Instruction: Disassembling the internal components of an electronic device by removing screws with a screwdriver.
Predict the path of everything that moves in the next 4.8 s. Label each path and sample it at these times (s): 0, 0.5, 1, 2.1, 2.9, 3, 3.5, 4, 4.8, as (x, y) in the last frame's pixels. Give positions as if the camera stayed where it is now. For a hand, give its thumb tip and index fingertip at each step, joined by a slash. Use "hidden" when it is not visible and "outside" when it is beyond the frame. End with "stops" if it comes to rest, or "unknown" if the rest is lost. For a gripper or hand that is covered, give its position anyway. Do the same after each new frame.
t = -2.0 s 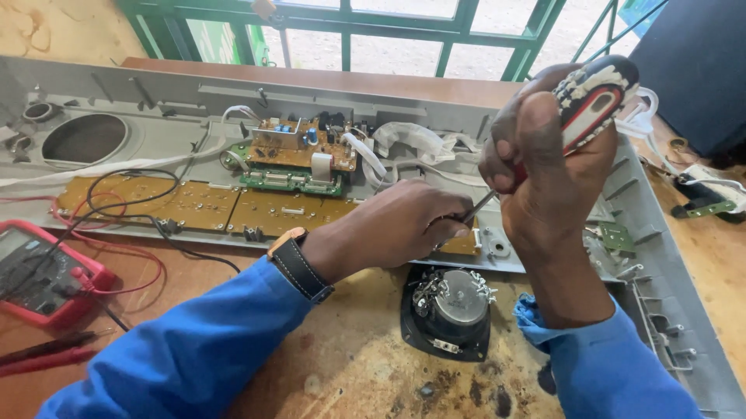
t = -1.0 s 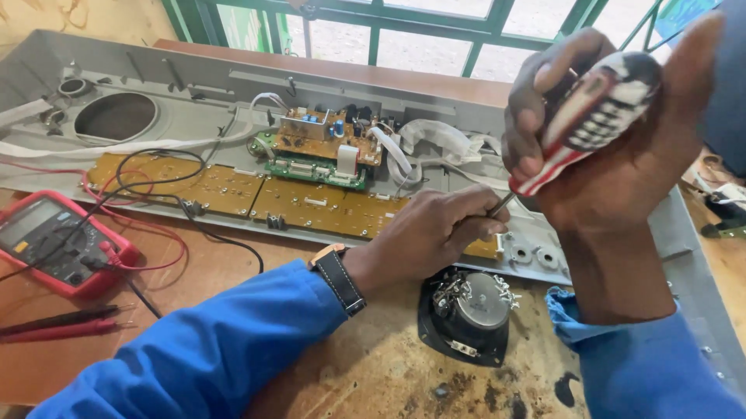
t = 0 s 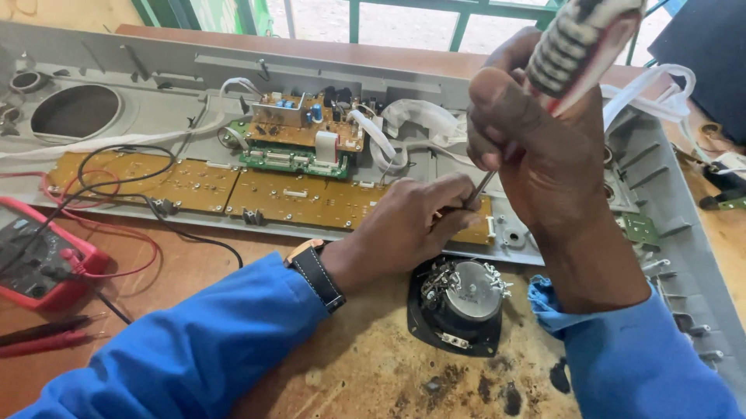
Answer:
stars-and-stripes screwdriver: (557, 79) (550, 78) (536, 81) (644, 57) (591, 83) (575, 77) (440, 45) (435, 60) (446, 48)
left hand: (477, 217)/(467, 213) (482, 212)/(459, 216) (472, 210)/(465, 211) (449, 222)/(466, 213) (492, 197)/(483, 188) (461, 168)/(461, 162) (423, 167)/(423, 173) (416, 162)/(411, 178) (413, 155)/(431, 159)
right hand: (484, 86)/(503, 75) (468, 90)/(489, 84) (461, 95)/(475, 104) (570, 33)/(602, 59) (621, 16)/(565, 68) (659, 14)/(530, 72) outside/(410, 63) outside/(415, 27) outside

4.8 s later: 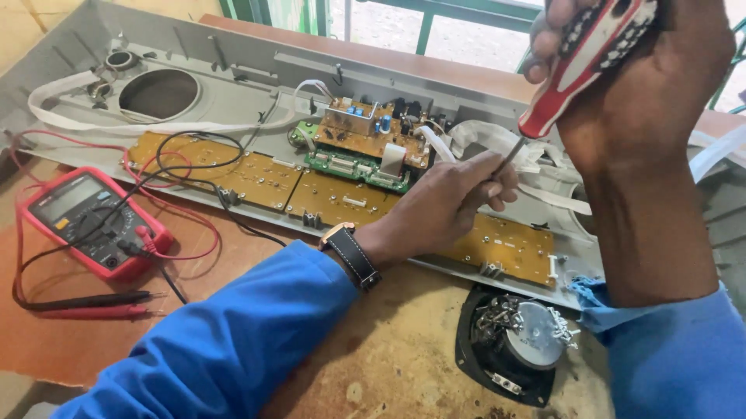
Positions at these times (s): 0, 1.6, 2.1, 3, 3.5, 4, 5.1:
stars-and-stripes screwdriver: (562, 84) (567, 58) (561, 127) (622, 87) (569, 97) (572, 98) (585, 112)
left hand: (488, 182)/(508, 190) (499, 200)/(486, 197) (465, 199)/(502, 183) (512, 197)/(515, 182) (507, 222)/(503, 222) (506, 224)/(495, 229) (528, 209)/(519, 205)
right hand: outside/(585, 1) (505, 37)/(535, 33) (611, 12)/(635, 43) outside/(605, 36) outside/(515, 71) (659, 2)/(610, 31) (597, 41)/(611, 32)

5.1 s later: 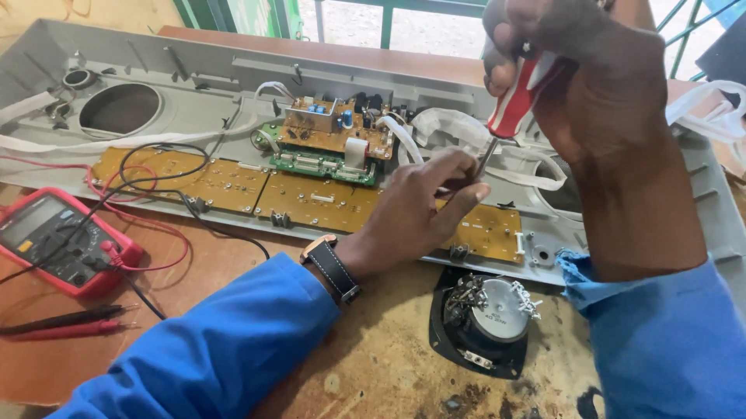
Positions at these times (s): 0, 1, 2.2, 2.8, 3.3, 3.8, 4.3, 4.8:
stars-and-stripes screwdriver: (520, 91) (512, 88) (626, 79) (548, 63) (488, 89) (483, 104) (517, 107) (503, 91)
left hand: (484, 191)/(477, 188) (482, 207)/(461, 200) (528, 297)/(547, 283) (463, 193)/(473, 168) (448, 224)/(448, 230) (446, 226)/(449, 227) (449, 222)/(465, 218) (450, 219)/(466, 215)
right hand: (520, 20)/(534, 11) (489, 38)/outside outside/(683, 0) outside outside/(442, 50) outside/(466, 25) (573, 16)/(497, 29) outside/(482, 20)

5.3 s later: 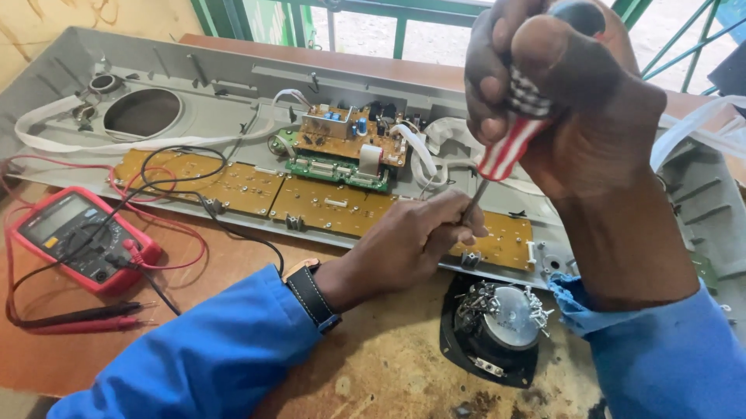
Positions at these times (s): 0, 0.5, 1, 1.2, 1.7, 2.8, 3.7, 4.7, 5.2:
stars-and-stripes screwdriver: (521, 122) (508, 124) (518, 133) (541, 122) (619, 105) (531, 103) (480, 104) (477, 101) (477, 76)
left hand: (465, 225)/(473, 231) (485, 236)/(451, 227) (478, 230)/(460, 227) (463, 259)/(460, 234) (494, 254)/(492, 220) (456, 207)/(459, 209) (447, 204)/(449, 211) (448, 195)/(471, 174) (460, 189)/(454, 186)
right hand: (525, 51)/(502, 60) (462, 88)/(478, 66) (486, 55)/(508, 68) (521, 37)/(548, 62) outside/(691, 36) (635, 2)/(503, 58) outside/(505, 8) outside/(469, 46) outside/(475, 0)

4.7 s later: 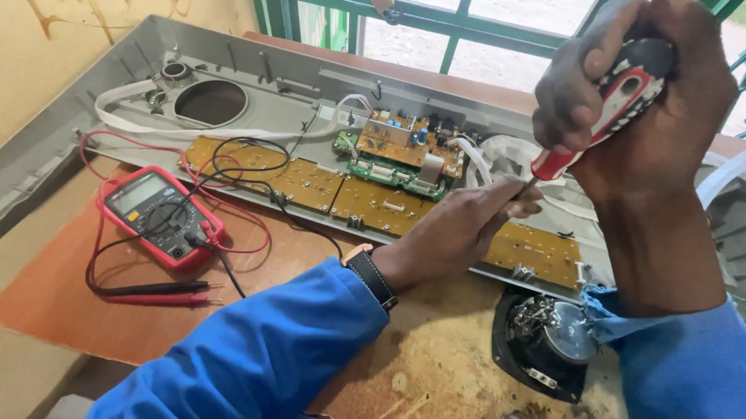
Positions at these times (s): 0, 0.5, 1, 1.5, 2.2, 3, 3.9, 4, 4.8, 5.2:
stars-and-stripes screwdriver: (594, 126) (579, 102) (605, 121) (601, 113) (586, 126) (574, 123) (660, 121) (664, 120) (655, 120) (601, 106)
left hand: (514, 208)/(539, 191) (530, 204)/(518, 200) (520, 209)/(520, 213) (512, 207)/(514, 214) (515, 210)/(512, 214) (482, 234)/(483, 222) (540, 261)/(539, 253) (556, 279)/(558, 271) (588, 302)/(585, 291) (572, 316)/(582, 301)
right hand: outside/(596, 76) (651, 11)/(587, 34) (714, 17)/(569, 79) (696, 29)/(582, 71) (579, 65)/(599, 55) (551, 75)/(562, 74) outside/(693, 70) outside/(694, 69) (690, 26)/(658, 61) (644, 30)/(619, 54)

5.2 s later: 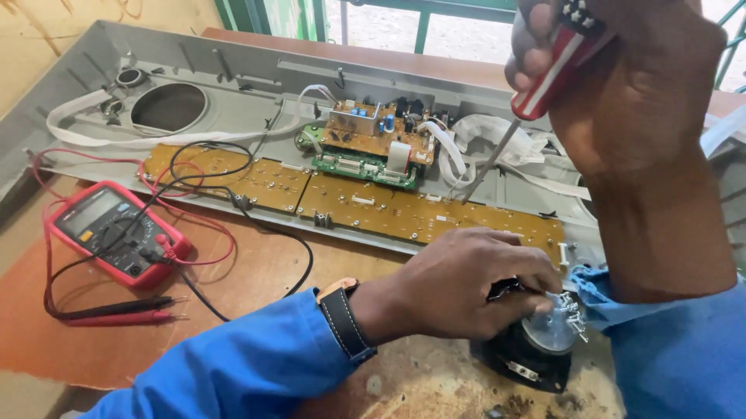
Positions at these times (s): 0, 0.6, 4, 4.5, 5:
stars-and-stripes screwdriver: (552, 76) (632, 63) hidden hidden hidden
black speaker with screws on its magnet: (530, 340) (535, 330) (513, 162) (530, 166) (517, 172)
left hand: (549, 307)/(561, 289) (512, 378)/(554, 274) (524, 169)/(503, 133) (520, 165)/(546, 143) (515, 152)/(571, 145)
right hand: outside/(568, 14) outside/(643, 2) unknown

